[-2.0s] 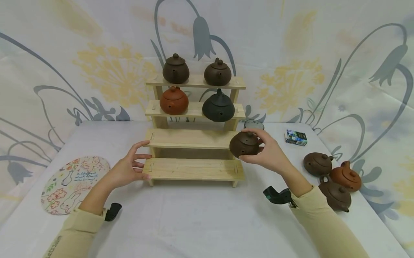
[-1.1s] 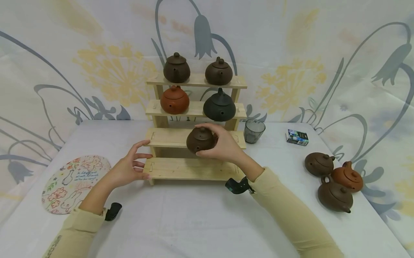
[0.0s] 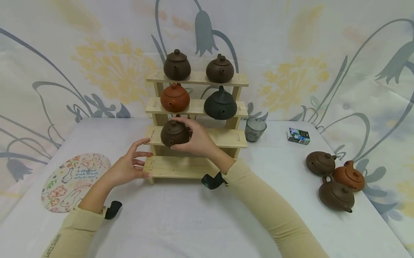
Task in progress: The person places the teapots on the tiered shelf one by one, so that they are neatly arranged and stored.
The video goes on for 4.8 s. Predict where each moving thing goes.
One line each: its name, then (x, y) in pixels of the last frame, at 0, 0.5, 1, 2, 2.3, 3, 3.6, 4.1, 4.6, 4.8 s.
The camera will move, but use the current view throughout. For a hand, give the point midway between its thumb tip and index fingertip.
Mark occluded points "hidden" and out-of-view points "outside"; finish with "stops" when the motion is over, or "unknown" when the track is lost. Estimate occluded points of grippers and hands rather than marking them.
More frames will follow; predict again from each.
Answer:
brown clay teapot: (337, 196) (337, 196) (337, 196) (337, 196) (337, 196) (337, 196) (336, 195) (326, 194) (302, 188) (291, 180)
right hand: (174, 133) (184, 134) (213, 137) (274, 152) (293, 158) (326, 170) (329, 181) (320, 190) (297, 184) (286, 177)

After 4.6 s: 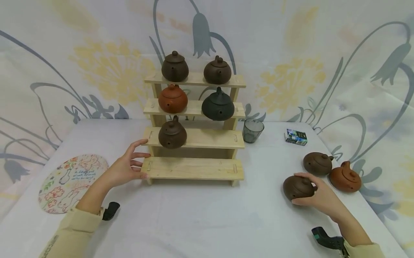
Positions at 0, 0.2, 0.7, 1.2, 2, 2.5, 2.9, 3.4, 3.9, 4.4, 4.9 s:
brown clay teapot: (298, 188) (288, 180) (264, 164) (237, 148) (217, 136) stops
right hand: (294, 185) (284, 178) (260, 163) (235, 148) (220, 136) (248, 141) (273, 148) (294, 158) (318, 157) (318, 154) (310, 158)

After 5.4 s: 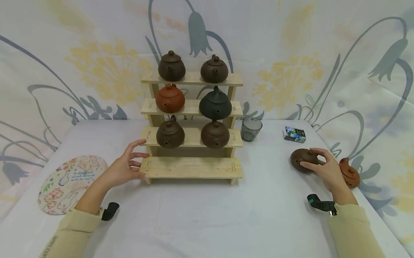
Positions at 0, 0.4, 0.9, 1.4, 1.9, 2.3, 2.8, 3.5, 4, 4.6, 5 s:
squat brown clay teapot: (304, 160) (300, 161) (278, 161) (260, 164) (237, 169) (219, 172) (192, 172) (173, 166) (169, 165) stops
right hand: (303, 154) (300, 156) (281, 156) (263, 160) (240, 166) (222, 170) (193, 170) (176, 164) (177, 162) (203, 167) (228, 165)

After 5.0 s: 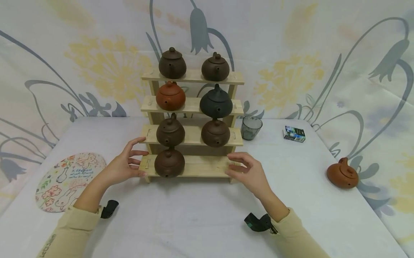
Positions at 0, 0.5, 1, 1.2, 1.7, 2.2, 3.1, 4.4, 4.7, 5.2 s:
red-orange clay teapot: (342, 175) (342, 175) (342, 175) (342, 175) (342, 175) (341, 176) (327, 175) (256, 170) (242, 172) (219, 171)
right hand: (229, 164) (264, 153) (299, 152) (314, 153) (338, 160) (344, 162) (327, 165) (256, 165) (242, 167) (219, 166)

